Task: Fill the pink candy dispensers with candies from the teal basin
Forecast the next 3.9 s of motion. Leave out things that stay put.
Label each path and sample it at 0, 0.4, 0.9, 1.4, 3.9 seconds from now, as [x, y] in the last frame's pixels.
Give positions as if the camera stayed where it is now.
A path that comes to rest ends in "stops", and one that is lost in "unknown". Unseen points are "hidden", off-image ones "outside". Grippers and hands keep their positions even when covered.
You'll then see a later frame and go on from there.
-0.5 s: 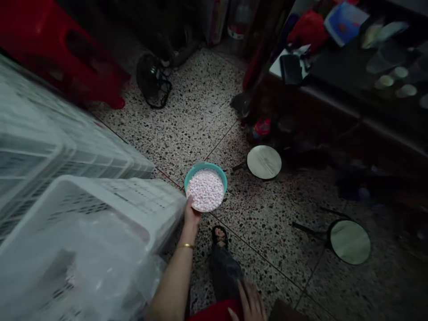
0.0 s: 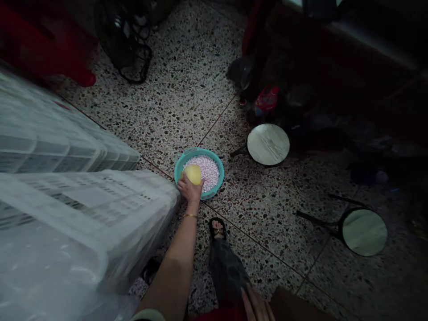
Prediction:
yellow plastic bowl: [193, 175] [192, 172] hidden outside hidden

